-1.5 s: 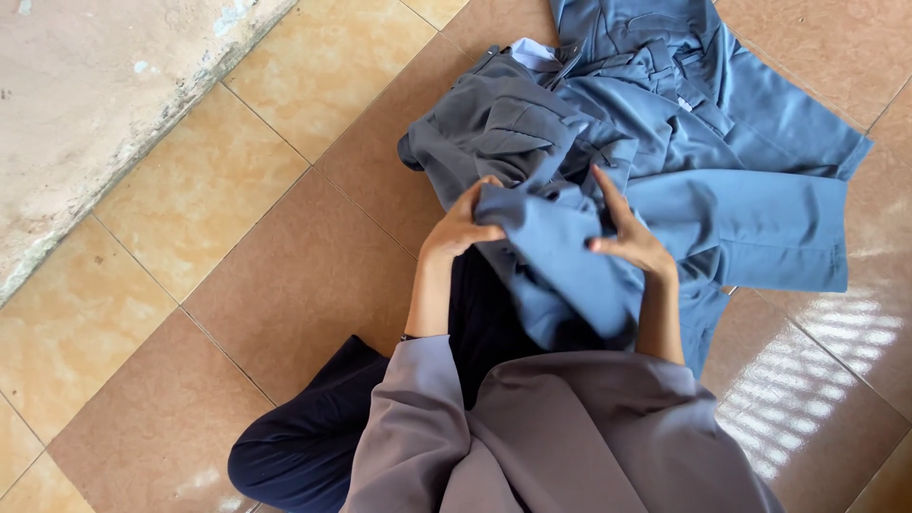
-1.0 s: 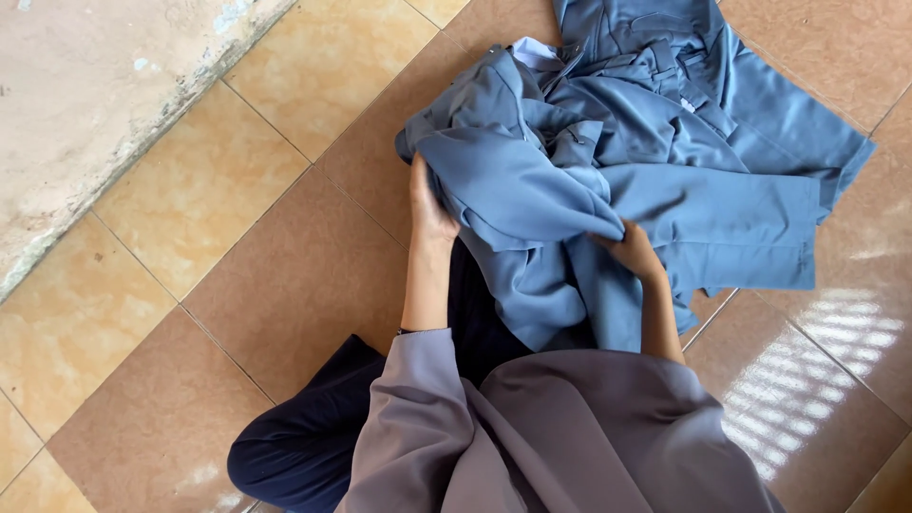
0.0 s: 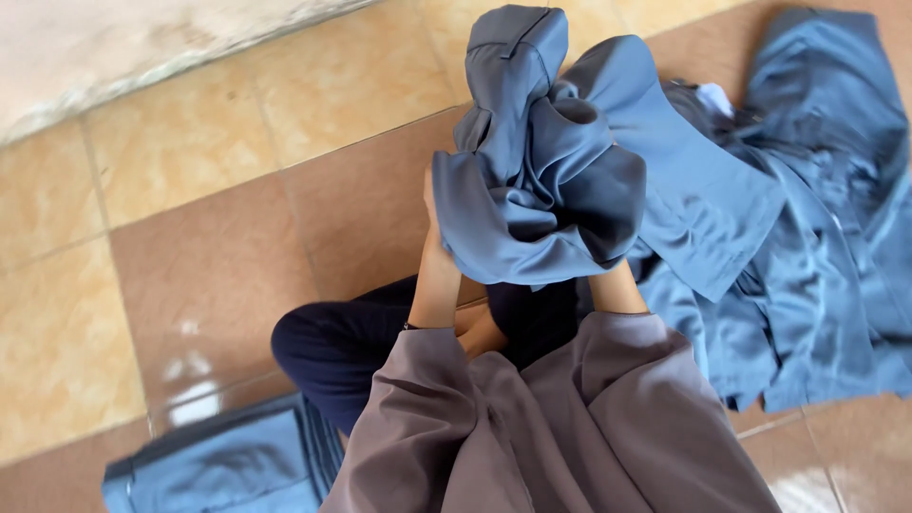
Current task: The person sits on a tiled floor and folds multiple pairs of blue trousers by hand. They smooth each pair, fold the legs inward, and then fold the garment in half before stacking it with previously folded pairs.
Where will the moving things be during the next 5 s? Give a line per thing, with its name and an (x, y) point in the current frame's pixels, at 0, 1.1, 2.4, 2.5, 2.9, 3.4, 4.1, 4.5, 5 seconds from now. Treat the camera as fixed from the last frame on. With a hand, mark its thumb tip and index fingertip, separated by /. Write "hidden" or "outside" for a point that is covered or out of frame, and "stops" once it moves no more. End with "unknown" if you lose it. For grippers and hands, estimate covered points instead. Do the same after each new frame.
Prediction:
blue trousers: (570, 178) (437, 196) (422, 196) (426, 193) (431, 195) (430, 198) (438, 207) (411, 213) (375, 214)
left hand: (481, 177)/(452, 171) (380, 234)/(359, 238) (365, 237)/(332, 242) (370, 238)/(336, 252) (370, 243)/(340, 258) (370, 253)/(362, 252) (368, 241)/(353, 251) (290, 205)/(301, 233) (277, 165)/(259, 199)
right hand: (560, 172)/(561, 173) (472, 234)/(466, 210) (402, 222)/(410, 200) (403, 228)/(421, 191) (429, 218)/(463, 183) (423, 219)/(438, 197) (421, 222)/(429, 226) (417, 146)/(423, 148) (316, 213)/(292, 198)

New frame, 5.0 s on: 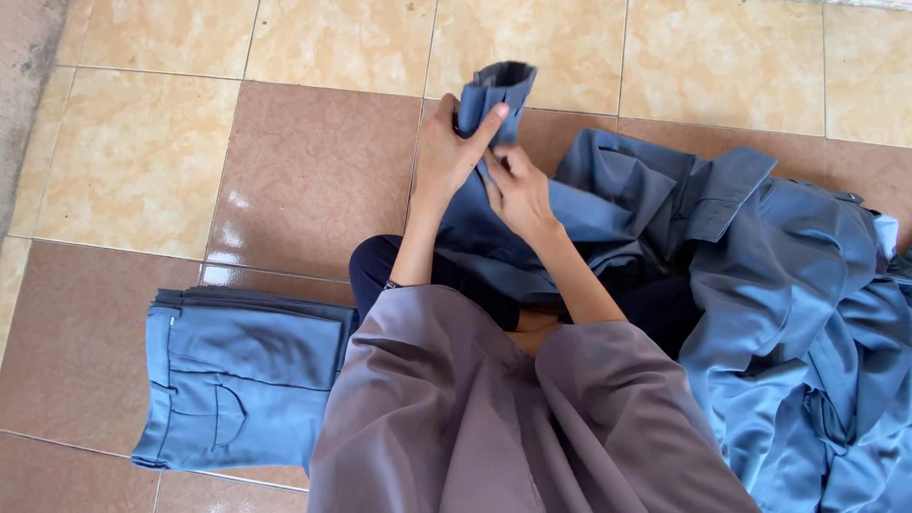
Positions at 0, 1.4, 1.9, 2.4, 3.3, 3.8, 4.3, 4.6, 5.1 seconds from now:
blue trousers: (556, 200) (524, 187) (522, 188) (526, 192) (540, 167) (544, 163) (520, 179) (508, 184) (500, 183)
left hand: (502, 110)/(461, 133) (395, 96)/(397, 101) (377, 98)/(378, 100) (335, 102)/(335, 102) (424, 187)/(411, 164) (479, 212)/(482, 202) (466, 137)/(472, 115) (471, 139)/(476, 117) (471, 141)/(482, 124)
right hand: (491, 169)/(481, 145) (489, 247)/(535, 227) (505, 233)/(524, 235) (592, 208)/(606, 224) (604, 220)/(610, 222) (605, 216)/(610, 217) (564, 239)/(575, 210) (582, 216)/(598, 202) (554, 213)/(559, 190)

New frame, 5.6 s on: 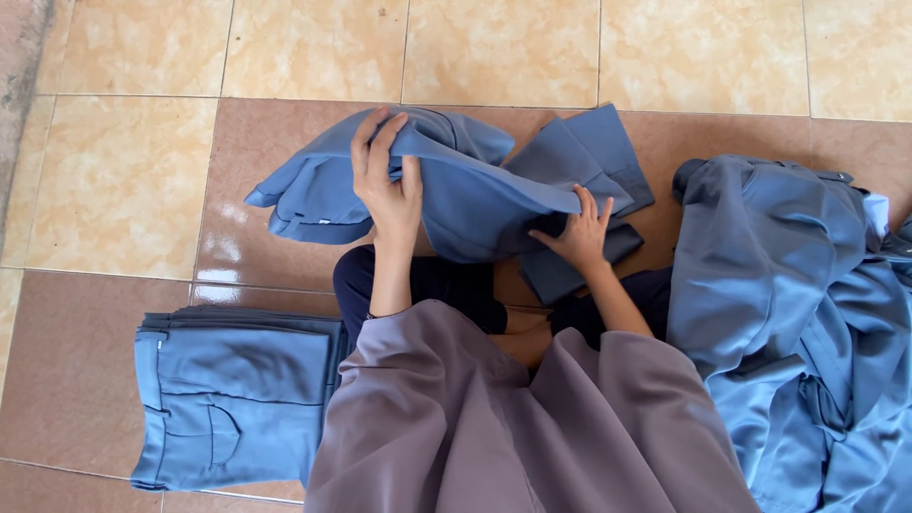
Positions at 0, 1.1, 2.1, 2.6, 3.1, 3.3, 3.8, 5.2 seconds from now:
blue trousers: (470, 182) (460, 192) (529, 137) (522, 164) (482, 160) (424, 171) (408, 173) (396, 176)
left hand: (401, 136)/(404, 116) (336, 126)/(335, 108) (350, 186)/(355, 175) (431, 207)/(427, 196) (403, 204)/(402, 193) (368, 217)/(347, 193) (450, 252)/(449, 200) (442, 231)/(429, 192)
right hand: (533, 231)/(565, 205) (611, 218)/(620, 200) (641, 215)/(641, 207) (612, 234)/(614, 224) (601, 236)/(598, 210) (596, 234)/(597, 212) (596, 230)/(618, 206) (631, 193)/(620, 204)

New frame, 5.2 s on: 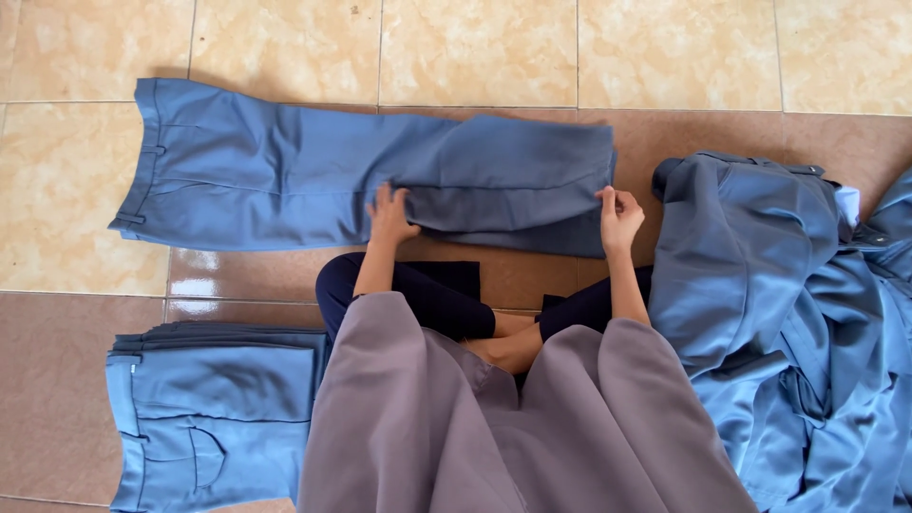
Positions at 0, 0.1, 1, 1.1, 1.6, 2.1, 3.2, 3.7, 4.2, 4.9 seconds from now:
blue trousers: (370, 174) (373, 171) (371, 169) (374, 170) (379, 171) (399, 175) (409, 191) (390, 190) (372, 191) (407, 181)
left hand: (420, 228)/(406, 189) (426, 224)/(423, 207) (428, 235)/(425, 223) (431, 236)/(427, 221) (434, 239)/(432, 235) (450, 241)/(449, 239) (533, 210)/(523, 207) (446, 207)/(438, 201) (381, 210)/(364, 206) (429, 223)/(405, 187)
right hand: (608, 185)/(598, 197) (607, 192)/(598, 213) (601, 211)/(610, 208) (628, 196)/(636, 194) (619, 216)/(619, 232) (659, 177)/(665, 167) (529, 235)/(527, 218) (570, 210)/(588, 200) (530, 234)/(530, 221) (582, 198)/(581, 190)

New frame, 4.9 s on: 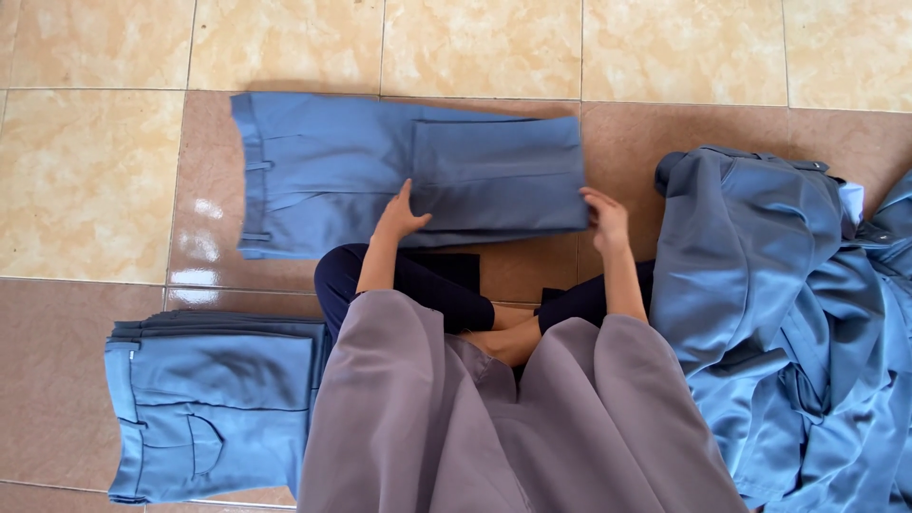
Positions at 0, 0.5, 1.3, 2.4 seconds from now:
blue trousers: (409, 175) (468, 173) (545, 180) (484, 178)
left hand: (431, 217)/(407, 181) (420, 208)/(390, 186) (459, 223)/(455, 201) (489, 231)/(480, 214)
right hand: (584, 194)/(583, 186) (624, 212)/(629, 227) (710, 177)/(719, 170) (496, 250)/(491, 244)

